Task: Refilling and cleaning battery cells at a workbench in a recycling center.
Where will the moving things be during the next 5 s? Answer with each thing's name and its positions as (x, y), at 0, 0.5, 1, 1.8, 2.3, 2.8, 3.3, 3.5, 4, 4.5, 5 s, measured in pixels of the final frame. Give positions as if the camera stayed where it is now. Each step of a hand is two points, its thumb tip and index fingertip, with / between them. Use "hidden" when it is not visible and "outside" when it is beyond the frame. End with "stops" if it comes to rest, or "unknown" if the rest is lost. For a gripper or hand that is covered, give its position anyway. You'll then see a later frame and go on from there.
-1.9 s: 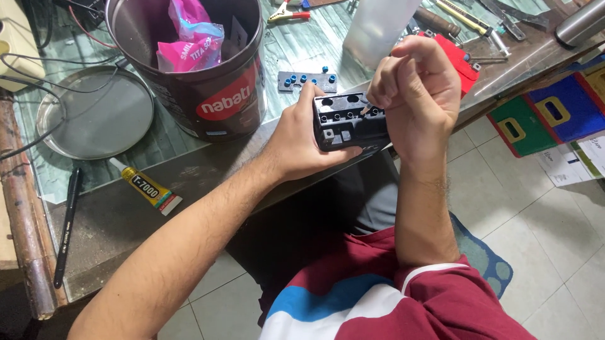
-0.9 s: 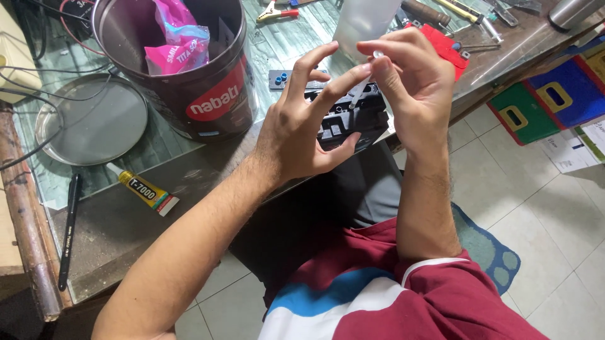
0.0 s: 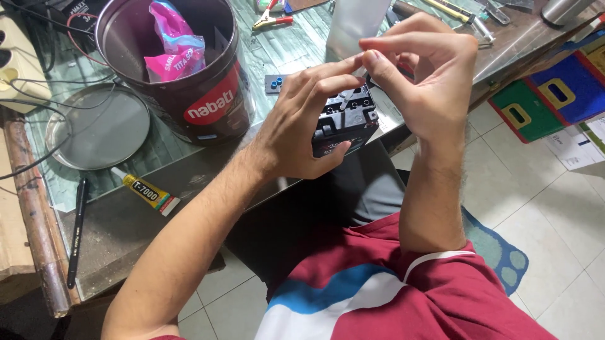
thin clear plastic syringe: (352, 90) (351, 92) (351, 91) (348, 92) (349, 89) (356, 74) (356, 69) stops
left hand: (349, 139)/(357, 81) (344, 141)/(356, 78) (345, 142)/(349, 76) (348, 146)/(352, 77) (348, 146)/(350, 72) (341, 147)/(351, 77) (345, 144)/(351, 75) (346, 143)/(351, 76) (351, 144)/(327, 59) (340, 142)/(330, 85) (341, 141)/(331, 85)
right hand: (361, 50)/(364, 33) (363, 63)/(375, 77) (350, 74)/(368, 59) (354, 65)/(376, 41) (347, 75)/(383, 54) unknown

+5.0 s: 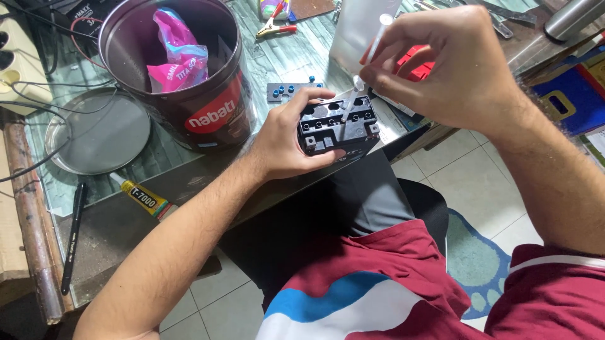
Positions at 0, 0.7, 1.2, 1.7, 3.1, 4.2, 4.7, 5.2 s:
small black battery with open cells: (339, 127) (339, 127) (335, 130) (326, 135) (325, 136) (326, 137) (334, 128) (348, 129)
thin clear plastic syringe: (360, 82) (399, 2) outside (202, 16) (174, 41) (172, 47) (400, 15) (412, 125)
left hand: (340, 153)/(332, 98) (339, 152)/(332, 98) (337, 155)/(328, 98) (336, 154)/(322, 109) (338, 153)/(322, 111) (337, 154)/(322, 110) (335, 154)/(329, 99) (353, 152)/(347, 92)
right hand: (358, 73)/(371, 64) (411, 4)/outside outside/(266, 6) outside/(181, 56) outside/(195, 13) (210, 2)/(215, 10) outside (402, 129)/(397, 129)

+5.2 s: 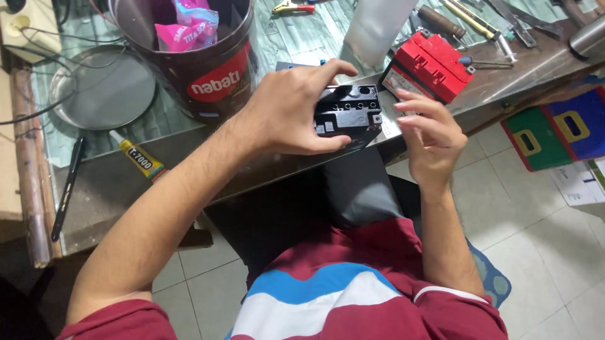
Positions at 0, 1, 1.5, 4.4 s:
small black battery with open cells: (347, 114) (367, 77) outside outside
thin clear plastic syringe: (412, 118) (386, 125) (370, 117) (370, 117)
left hand: (349, 138)/(351, 76) (366, 96)/(354, 55) outside outside
right hand: (401, 121)/(397, 121) (372, 126)/(365, 120) (336, 71)/(346, 26) unknown

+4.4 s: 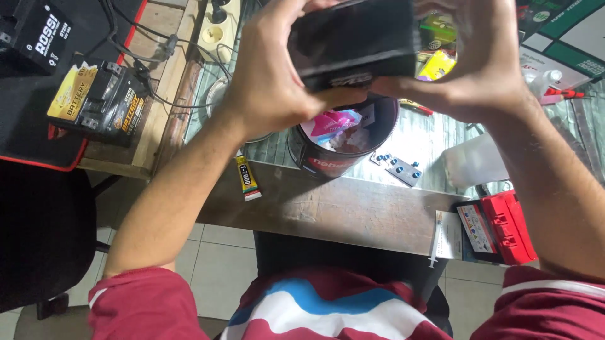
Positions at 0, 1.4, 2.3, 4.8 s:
small black battery with open cells: (354, 45) (380, 106) (394, 92) (393, 211)
left hand: (367, 97)/(339, 0) (373, 151)/(369, 99) (403, 162)/(354, 71) (196, 18)/(207, 14)

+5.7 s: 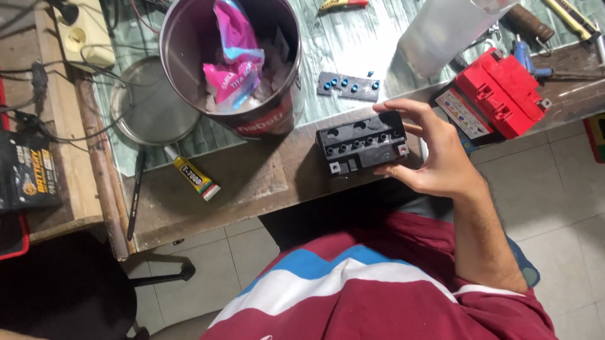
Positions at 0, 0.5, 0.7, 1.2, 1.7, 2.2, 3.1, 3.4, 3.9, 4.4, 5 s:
small black battery with open cells: (362, 144) (363, 145) (365, 145) (365, 145) (365, 145) (350, 156) (344, 159) (350, 159) (342, 160) (340, 160) (324, 166)
red and white checked cloth: hidden hidden hidden (340, 292) (491, 199) (434, 147) (404, 146) (426, 157) (384, 150) (380, 149) (359, 157)
right hand: (376, 168)/(387, 105) (377, 169)/(391, 107) (385, 173)/(412, 97) outside/(360, 248) (502, 195)/(513, 162) (424, 157)/(442, 118) (393, 148)/(389, 129) (409, 150)/(404, 154) (399, 156)/(383, 140) (376, 167)/(372, 140) (345, 171)/(334, 142)

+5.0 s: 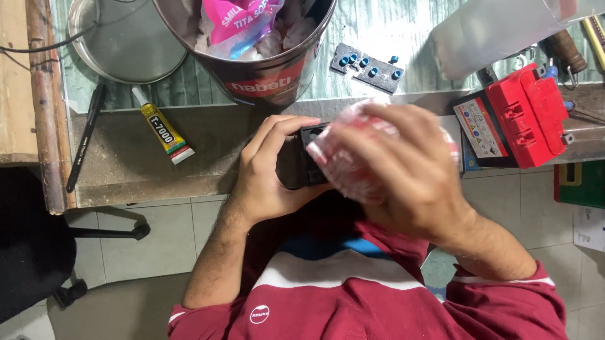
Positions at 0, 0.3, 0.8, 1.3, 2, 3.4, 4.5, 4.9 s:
small black battery with open cells: (317, 154) (323, 154) (303, 152) (320, 154) (311, 155) (315, 152) (348, 149) (335, 150)
red and white checked cloth: (364, 153) (383, 138) (369, 149) (377, 146) (364, 155) (364, 152) (479, 147) (384, 137)
right hand: (343, 166)/(339, 129) (374, 137)/(388, 109) (349, 176)/(313, 134) (361, 177)/(348, 128) (332, 168)/(349, 147) (368, 187)/(351, 152) (533, 134)/(531, 121) (395, 182)/(380, 140)

